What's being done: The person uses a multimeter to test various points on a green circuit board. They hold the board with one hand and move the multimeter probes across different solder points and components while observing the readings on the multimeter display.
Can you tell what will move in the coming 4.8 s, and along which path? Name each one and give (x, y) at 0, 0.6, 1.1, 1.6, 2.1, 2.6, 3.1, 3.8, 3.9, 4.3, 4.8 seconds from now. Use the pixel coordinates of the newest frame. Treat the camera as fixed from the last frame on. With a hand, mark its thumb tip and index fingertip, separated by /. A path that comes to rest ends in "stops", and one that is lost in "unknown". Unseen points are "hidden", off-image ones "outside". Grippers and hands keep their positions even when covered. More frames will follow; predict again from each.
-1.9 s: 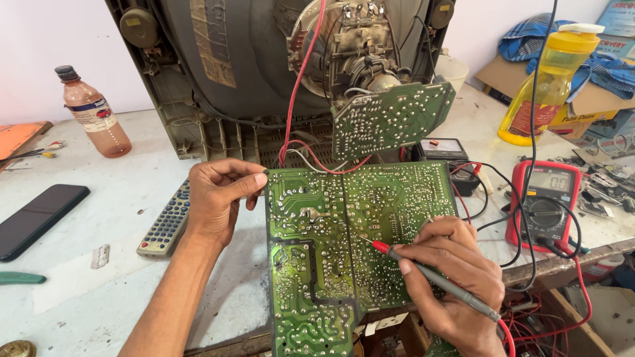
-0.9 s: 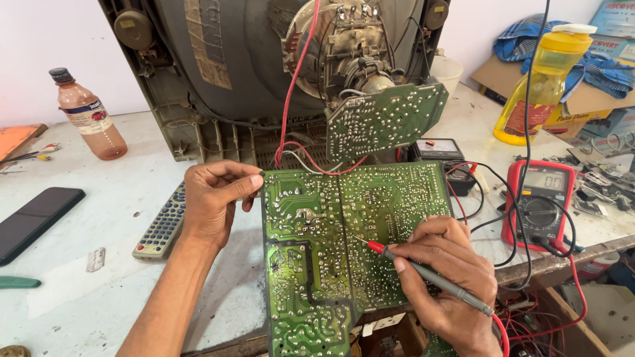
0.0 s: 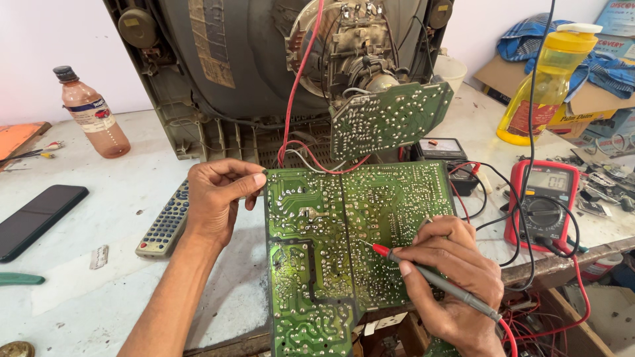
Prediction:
red and grey multimeter probe: (433, 279) (433, 279) (433, 279) (440, 279) (472, 317) (478, 314) (467, 315) (465, 327) stops
right hand: (403, 260)/(401, 248) (403, 260)/(400, 249) (403, 261)/(400, 250) (414, 259)/(411, 245) (451, 293)/(458, 282) (458, 290)/(464, 280) (451, 292)/(455, 284) (448, 298)/(451, 289) stops

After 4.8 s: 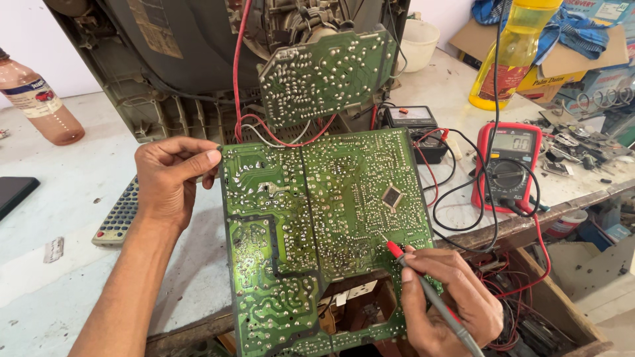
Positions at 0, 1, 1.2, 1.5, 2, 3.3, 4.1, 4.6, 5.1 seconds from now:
red and grey multimeter probe: (429, 293) (447, 228) (452, 232) (451, 233) (447, 236) (439, 216) (441, 214) (451, 215) (454, 219)
right hand: (411, 264)/(414, 255) (423, 206)/(424, 196) (429, 208)/(429, 197) (430, 207)/(433, 196) (424, 210)/(428, 199) (415, 194)/(416, 185) (417, 192)/(421, 181) (431, 189)/(433, 180) (433, 191)/(435, 183)

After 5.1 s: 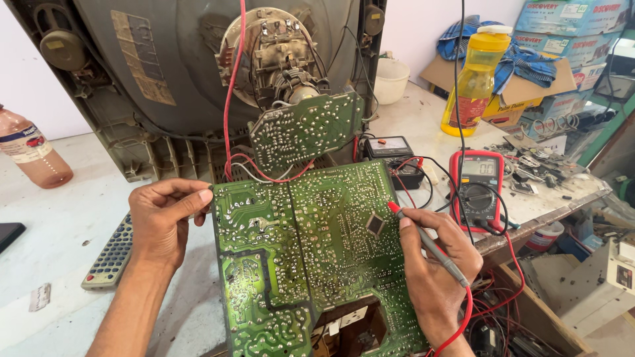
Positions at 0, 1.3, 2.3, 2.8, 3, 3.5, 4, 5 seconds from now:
red and grey multimeter probe: (428, 243) (422, 242) (422, 242) (421, 242) (421, 241) (420, 241) (416, 240) (410, 239)
right hand: (407, 219)/(409, 211) (401, 222)/(401, 213) (400, 222)/(402, 214) (400, 221)/(401, 213) (400, 221)/(401, 213) (398, 221)/(400, 211) (393, 221)/(395, 211) (387, 221)/(392, 209)

